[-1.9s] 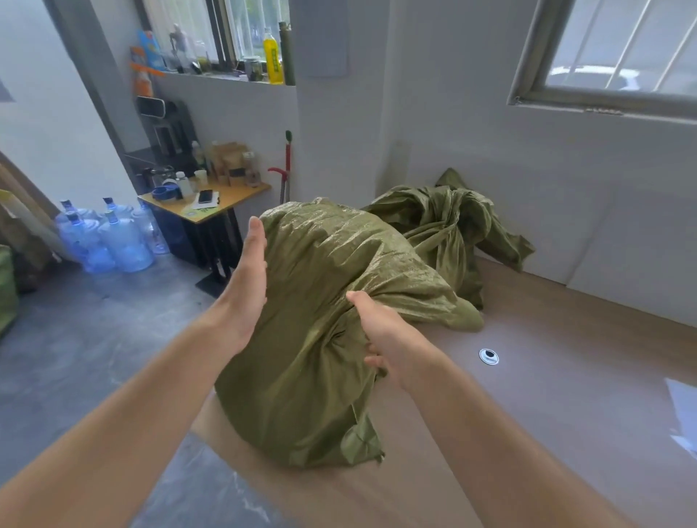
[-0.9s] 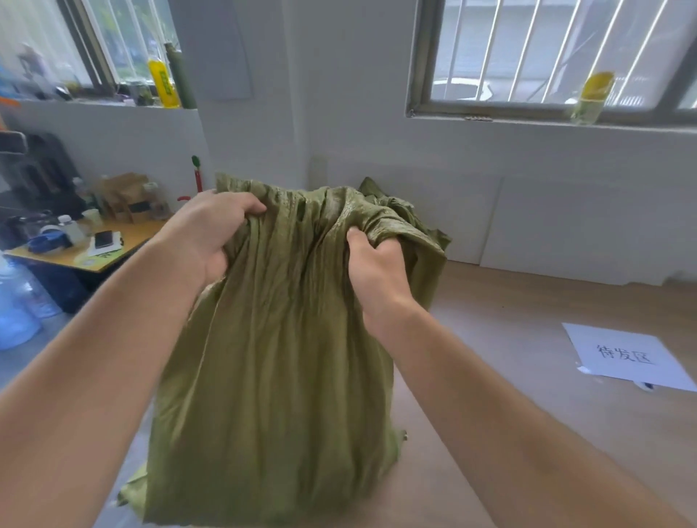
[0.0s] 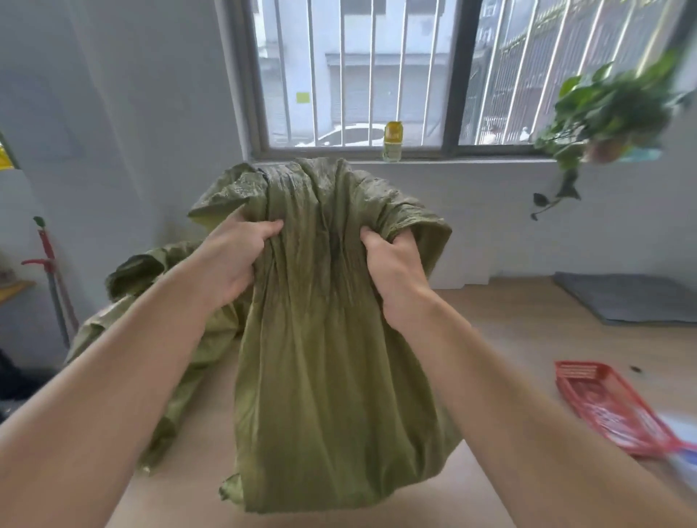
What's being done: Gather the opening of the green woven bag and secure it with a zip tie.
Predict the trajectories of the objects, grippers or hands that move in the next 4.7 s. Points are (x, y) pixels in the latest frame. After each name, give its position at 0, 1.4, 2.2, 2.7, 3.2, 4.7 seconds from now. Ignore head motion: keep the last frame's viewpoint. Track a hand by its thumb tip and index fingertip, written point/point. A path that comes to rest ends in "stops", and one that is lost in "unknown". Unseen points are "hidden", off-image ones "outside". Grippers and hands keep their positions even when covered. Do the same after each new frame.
green woven bag: (327, 343) (449, 314) (457, 350) (454, 356) (457, 351) (448, 342)
left hand: (282, 221)/(290, 207) (355, 238)/(349, 200) (373, 271)/(366, 254) (375, 261)/(381, 258) (391, 258)/(397, 271) (457, 259)/(456, 256)
right hand: (367, 227)/(372, 221) (617, 233)/(636, 203) (624, 239)/(634, 224) (635, 220)/(611, 240) (626, 210)/(595, 243) (541, 261)/(528, 253)

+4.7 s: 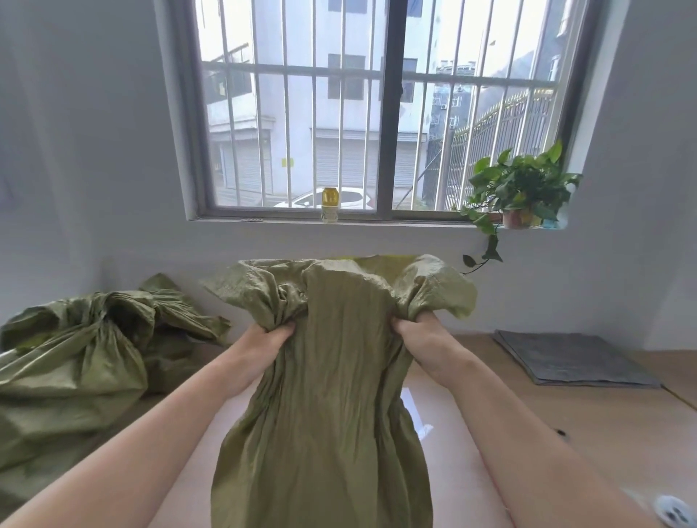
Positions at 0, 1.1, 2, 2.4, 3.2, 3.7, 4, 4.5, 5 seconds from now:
green woven bag: (332, 403) (342, 389) (342, 392) (339, 395) (348, 413) (359, 452) (363, 471) (393, 490) (423, 503)
left hand: (300, 315)/(308, 312) (328, 323)/(333, 312) (339, 349)/(351, 341) (347, 343)/(342, 353) (341, 325)/(355, 326) (365, 397)/(364, 401) (369, 401)/(367, 422) (377, 425)/(374, 432) (416, 409)/(425, 420)
right hand: (389, 319)/(382, 311) (368, 295)/(368, 288) (349, 305)/(342, 324) (310, 313)/(311, 323) (335, 301)/(327, 324) (344, 313)/(335, 325) (365, 314)/(355, 335) (415, 326)/(405, 341) (492, 384)/(474, 392)

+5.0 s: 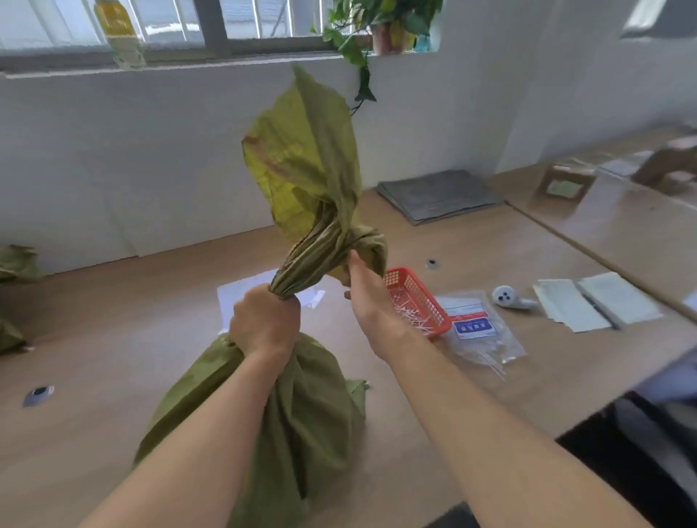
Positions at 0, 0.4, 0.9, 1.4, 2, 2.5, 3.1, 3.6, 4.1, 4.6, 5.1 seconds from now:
green woven bag: (292, 392) (282, 380) (349, 371) (375, 358) (386, 359) (353, 372) (292, 388) (240, 368) (245, 368) (255, 364) (249, 372)
white zip tie: hidden hidden hidden (500, 363) (496, 367) (434, 349) (294, 306) (231, 295) (233, 292) (239, 290) (244, 292)
left hand: (274, 299)/(286, 307) (348, 300)/(354, 310) (406, 320)/(408, 328) (424, 324)/(425, 332) (428, 324)/(435, 333) (395, 313)/(406, 322) (285, 307)/(291, 307) (228, 297)/(225, 308) (231, 290)/(228, 305) (241, 286)/(248, 286) (239, 311)/(242, 315)
right hand: (350, 250)/(336, 262) (437, 319)/(435, 328) (491, 359)/(480, 359) (512, 380)/(503, 374) (510, 384)/(504, 381) (474, 330)/(469, 330) (304, 311)/(303, 319) (240, 299)/(236, 306) (242, 297)/(242, 305) (249, 295)/(250, 296) (265, 286)/(248, 283)

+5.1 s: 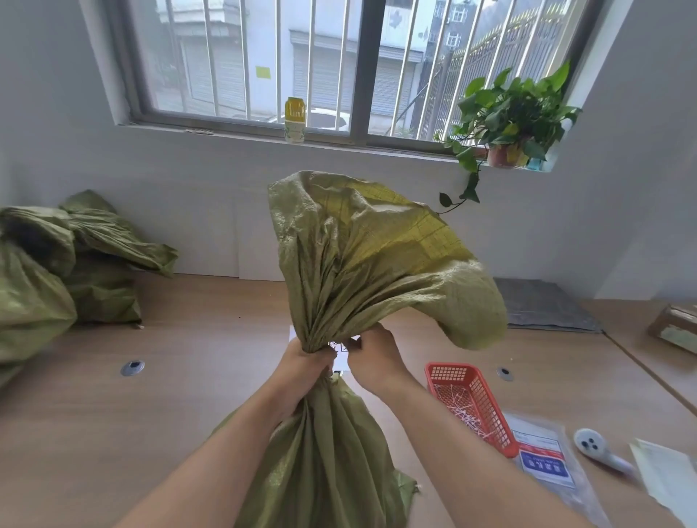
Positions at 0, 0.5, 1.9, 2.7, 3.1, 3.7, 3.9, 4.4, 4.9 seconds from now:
green woven bag: (321, 419) (324, 424) (324, 426) (321, 438) (321, 438) (323, 437) (324, 437) (325, 434) (329, 439)
white zip tie: (338, 344) hidden (333, 337) (324, 340) (323, 341) (325, 342) (326, 343) (329, 343) (334, 347)
left hand: (329, 359)/(331, 364) (332, 349)/(328, 340) (332, 348)/(331, 341) (319, 350)/(320, 343) (322, 352)/(320, 344) (325, 351)/(325, 342) (326, 351)/(329, 343) (327, 349)/(331, 343) (331, 354)/(336, 349)
right hand: (355, 344)/(341, 336) (336, 344)/(337, 346) (343, 337)/(336, 334) (328, 355)/(329, 348) (327, 349)/(325, 336) (332, 347)/(331, 343) (331, 348)/(330, 344) (333, 349)/(333, 347) (336, 354)/(340, 350)

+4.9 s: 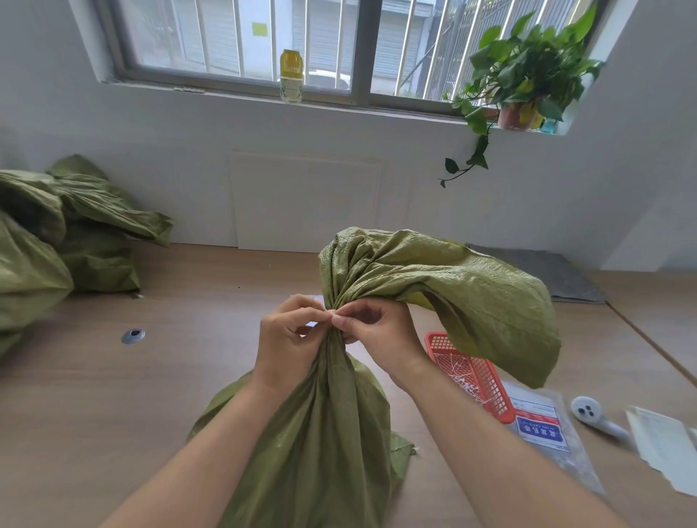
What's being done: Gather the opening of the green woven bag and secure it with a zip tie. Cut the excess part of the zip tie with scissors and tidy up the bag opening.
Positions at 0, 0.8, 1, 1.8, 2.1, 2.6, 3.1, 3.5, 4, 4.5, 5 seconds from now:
green woven bag: (327, 405) (326, 409) (326, 411) (325, 403) (322, 415) (318, 421) (304, 419) stops
white zip tie: (331, 315) (327, 321) (329, 322) (330, 317) (325, 332) (323, 340) stops
left hand: (327, 321)/(333, 317) (304, 312)/(310, 322) (307, 315)/(311, 325) (323, 304)/(316, 333) (317, 322)/(310, 348) (300, 304)/(306, 313) (327, 306)/(345, 305) (416, 356)/(432, 352) (534, 428)/(522, 411) (526, 464)/(522, 459) (509, 491)/(508, 487)
right hand: (333, 322)/(336, 317) (347, 325)/(346, 323) (346, 325)/(348, 325) (340, 325)/(342, 320) (335, 337)/(336, 331) (363, 304)/(344, 310) (392, 312)/(366, 314) (492, 360)/(452, 356) (609, 435)/(553, 426) (566, 513)/(551, 495) outside/(529, 517)

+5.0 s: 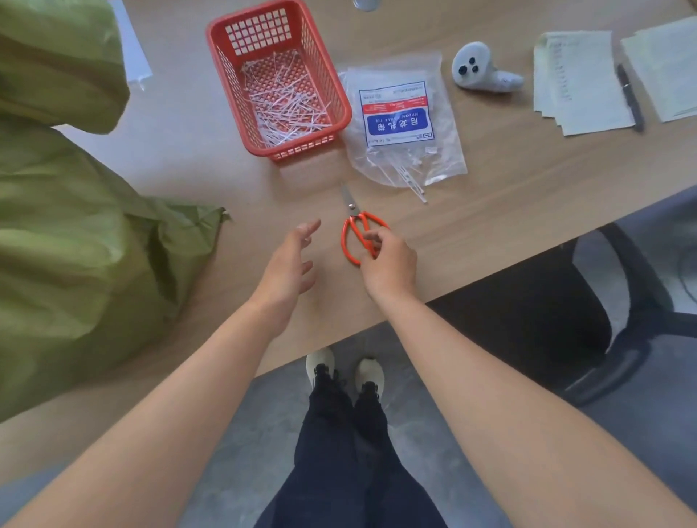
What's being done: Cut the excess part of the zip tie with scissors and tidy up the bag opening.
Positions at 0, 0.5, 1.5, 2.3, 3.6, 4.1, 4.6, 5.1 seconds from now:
orange-handled scissors: (359, 226) (347, 244) outside outside outside outside outside outside
left hand: (302, 225)/(318, 217) (287, 231)/(304, 219) unknown
right hand: (367, 256)/(362, 235) (345, 264)/(353, 263) outside outside outside outside outside outside

